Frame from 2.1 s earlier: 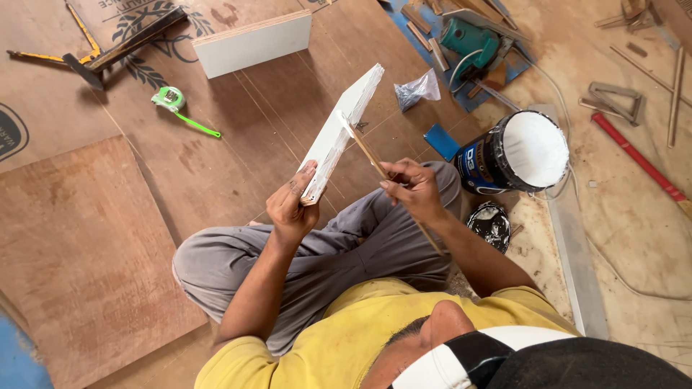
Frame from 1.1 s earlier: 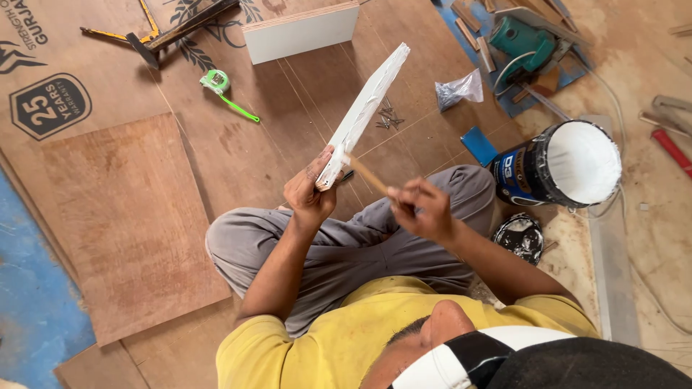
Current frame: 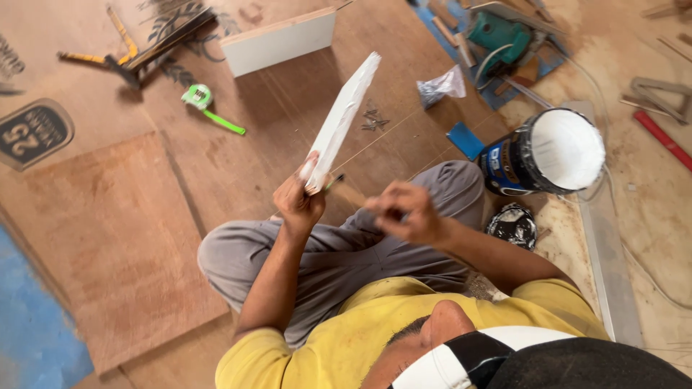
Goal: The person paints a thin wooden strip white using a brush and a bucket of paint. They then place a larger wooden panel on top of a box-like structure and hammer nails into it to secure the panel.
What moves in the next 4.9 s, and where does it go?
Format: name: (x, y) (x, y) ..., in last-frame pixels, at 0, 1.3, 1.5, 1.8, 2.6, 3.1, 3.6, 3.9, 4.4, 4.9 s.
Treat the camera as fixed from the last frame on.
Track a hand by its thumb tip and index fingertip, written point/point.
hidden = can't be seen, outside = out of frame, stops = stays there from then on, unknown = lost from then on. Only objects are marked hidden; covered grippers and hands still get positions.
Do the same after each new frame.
white-faced wooden board: (342, 120) (382, 143) (381, 140) (371, 132) (341, 131) (331, 141) (316, 146) (268, 151) (286, 150) (293, 159)
long wooden brush stick: (384, 213) (483, 135) (466, 143) (417, 176) (567, 215) (640, 255) (570, 187) stops
left hand: (321, 174)/(313, 159) (351, 180)/(346, 165) (348, 180)/(344, 166) (345, 178)/(340, 163) (338, 164)/(323, 151) (326, 175)/(312, 158) (297, 172)/(289, 157) (239, 181)/(228, 174) (248, 170)/(238, 162) (254, 194)/(242, 183)
right hand: (376, 216)/(368, 204) (466, 144)/(465, 127) (448, 150)/(446, 134) (400, 183)/(397, 167) (548, 224)/(552, 211) (595, 225)/(587, 217) (405, 152)/(409, 155) (373, 163)/(379, 170) (367, 157)/(369, 166) (352, 161)/(357, 169)

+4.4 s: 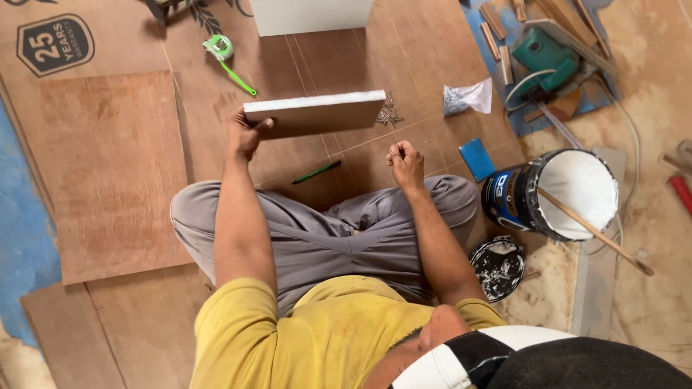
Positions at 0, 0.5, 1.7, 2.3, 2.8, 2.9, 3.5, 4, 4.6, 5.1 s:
white-faced wooden board: (316, 113) (321, 126) (316, 138) (335, 137) stops
large plywood panel: (116, 176) (116, 176) (116, 176) (116, 176) (122, 216) (127, 209) (83, 213) (148, 85) (316, 46) (323, 60)
bunch of loose nails: (389, 113) (389, 113) (416, 99) (397, 89) stops
left hand: (274, 119)/(267, 108) (272, 147)/(264, 133) (272, 143)/(272, 136) (184, 175)/(149, 159) (99, 312)/(61, 341) (95, 304)/(57, 330) outside (109, 245)/(127, 245) (260, 87)/(261, 111) (261, 83)/(262, 110)
right hand: (392, 144)/(392, 153) (376, 144)/(379, 153) (409, 108)/(404, 94) (407, 126)/(396, 128) (141, 287)/(180, 265) (142, 283)/(172, 270) (161, 254)/(172, 246) (277, 182)/(278, 176) (374, 54)/(379, 65) (369, 58)/(373, 76)

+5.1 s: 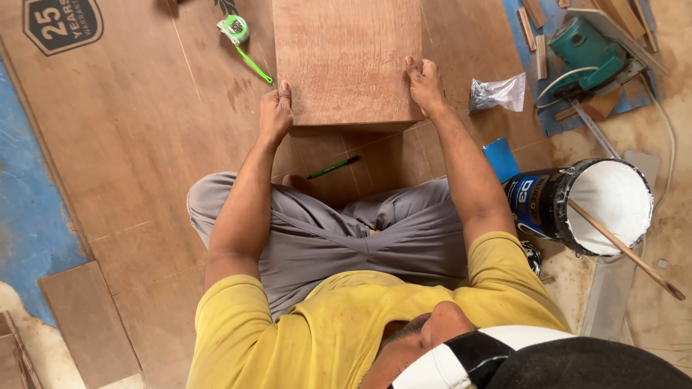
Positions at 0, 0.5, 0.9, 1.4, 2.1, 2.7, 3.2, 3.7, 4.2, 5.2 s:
large plywood panel: (348, 45) (348, 53) (346, 55) (341, 54) (339, 56) (342, 57) (344, 59) (345, 34) (347, 19) (396, 63)
left hand: (285, 80)/(285, 109) (287, 83)/(287, 111) (289, 88)/(288, 112) (299, 125)/(279, 97) (284, 106)/(282, 109) (286, 114)/(283, 111) (287, 110)/(285, 112) (300, 114)/(285, 118) (290, 121)/(270, 109) (204, 149)/(195, 154)
right hand: (406, 55)/(407, 74) (402, 59)/(406, 78) (410, 69)/(415, 76) (404, 112)/(407, 96) (404, 110)/(411, 99) (408, 106)/(411, 101) (413, 104)/(417, 103) (432, 29)/(412, 47) outside/(397, 12) (508, 218)/(517, 225)

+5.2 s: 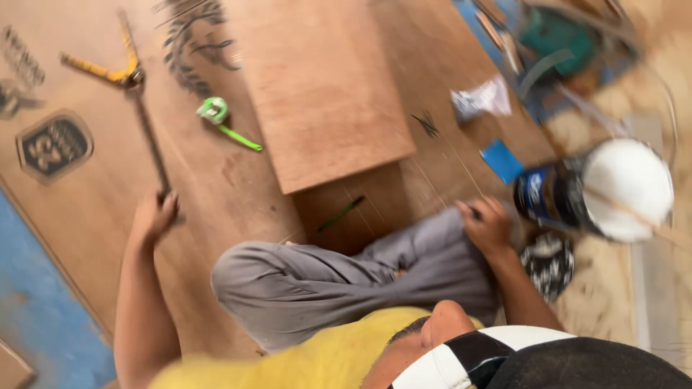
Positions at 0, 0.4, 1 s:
wooden-handled hammer: (154, 157) (268, 208) (441, 285)
left hand: (176, 194)/(170, 200) (333, 286)/(344, 265) (422, 136)/(424, 129)
right hand: (460, 204)/(470, 209) (398, 244)/(402, 226) (449, 313)/(462, 309)

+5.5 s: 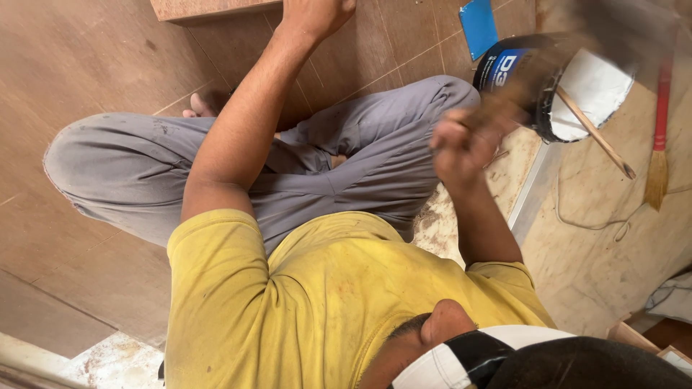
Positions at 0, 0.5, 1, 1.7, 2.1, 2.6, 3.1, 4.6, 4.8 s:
wooden-handled hammer: (524, 81) (438, 52) (374, 128) (374, 128) (374, 128) (374, 128) (374, 128) (379, 129) (393, 165)
right hand: (466, 136)/(525, 122) (424, 110)/(451, 66) (413, 45)/(414, 49) (396, 8)/outside outside (335, 2)/outside (379, 29)/(370, 23) (365, 122)/(357, 124) (384, 171)/(372, 159)

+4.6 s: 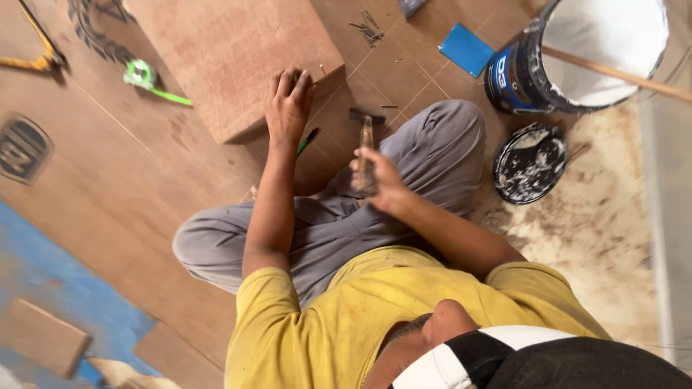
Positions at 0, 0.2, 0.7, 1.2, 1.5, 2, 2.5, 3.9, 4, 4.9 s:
large plywood panel: (232, 49) (232, 49) (232, 49) (232, 49) (232, 49) (232, 49) (243, 59) (256, 69) (256, 70) (259, 75)
wooden-handled hammer: (367, 151) (376, 174) (380, 100) (600, 144) (383, 94) (381, 167) (385, 180) stops
left hand: (311, 86)/(303, 74) (307, 87)/(297, 72) (321, 88)/(312, 77) (327, 89)/(316, 75) (324, 91)/(315, 77) (272, 108)/(261, 83) (230, 142)/(211, 127) (220, 142)/(213, 129) (221, 144)/(205, 122) (224, 145)/(205, 126)
right hand: (362, 151)/(358, 156) (381, 184)/(372, 179) (402, 145)/(404, 123) (454, 144)/(448, 138) (400, 137)/(406, 130) (393, 184)/(396, 188) (339, 49)/(341, 38) (347, 53)/(354, 46) stops

